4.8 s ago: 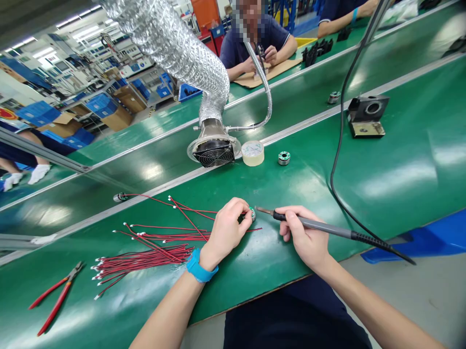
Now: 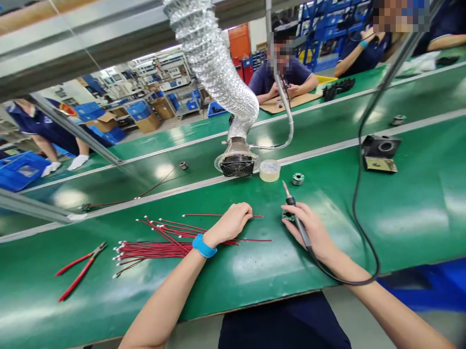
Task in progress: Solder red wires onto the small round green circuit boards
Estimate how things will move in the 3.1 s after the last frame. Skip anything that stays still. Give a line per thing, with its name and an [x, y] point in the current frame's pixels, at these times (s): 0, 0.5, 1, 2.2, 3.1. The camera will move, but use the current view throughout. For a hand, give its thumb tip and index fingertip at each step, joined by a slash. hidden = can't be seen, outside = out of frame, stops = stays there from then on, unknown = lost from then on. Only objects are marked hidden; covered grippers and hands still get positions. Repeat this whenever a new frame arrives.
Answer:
soldering iron: [299, 219] [294, 228] [288, 228] [335, 247] [335, 245]
red wire with white connector: [218, 215] [226, 219] [231, 222] [233, 220] [237, 218]
left hand: [252, 214]/[250, 219] [272, 220]/[272, 220] [276, 224]/[275, 229] stops
right hand: [287, 220]/[282, 208] [282, 226]/[278, 212] [273, 230]/[270, 213] [320, 231]/[305, 233] [317, 229]/[302, 231]

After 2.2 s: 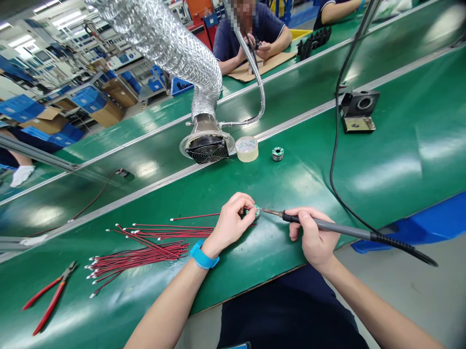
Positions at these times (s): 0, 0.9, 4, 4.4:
soldering iron: [317, 223] [316, 221] hidden [281, 208]
round green circuit board: [256, 211] [262, 207] [91, 197] [91, 197]
round green circuit board: [341, 90] [341, 90] hidden [260, 215]
red wire with white connector: [208, 215] [210, 212] [71, 197] [71, 197]
red wire with white connector: hidden hidden [197, 231] [197, 218]
left hand: [256, 209]/[254, 214] [256, 208]/[253, 214] [231, 223]/[229, 227] [232, 203]/[233, 201]

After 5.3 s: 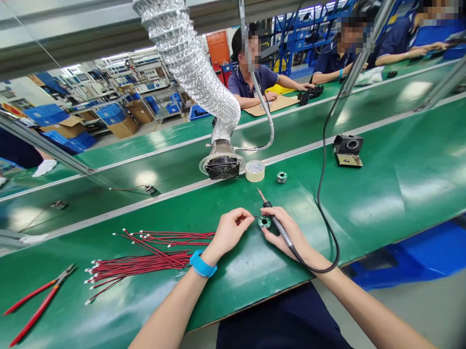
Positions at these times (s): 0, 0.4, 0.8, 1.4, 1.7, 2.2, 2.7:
soldering iron: [277, 223] [274, 226] [308, 228] [314, 232] [315, 235] [317, 234] [313, 233]
left hand: [254, 217]/[252, 222] [259, 222]/[257, 228] stops
right hand: [265, 226]/[261, 211] [261, 229]/[258, 213] [290, 216]/[282, 214] [295, 222]/[284, 226] [294, 225]/[283, 229] [299, 224]/[287, 228] [295, 222]/[283, 226]

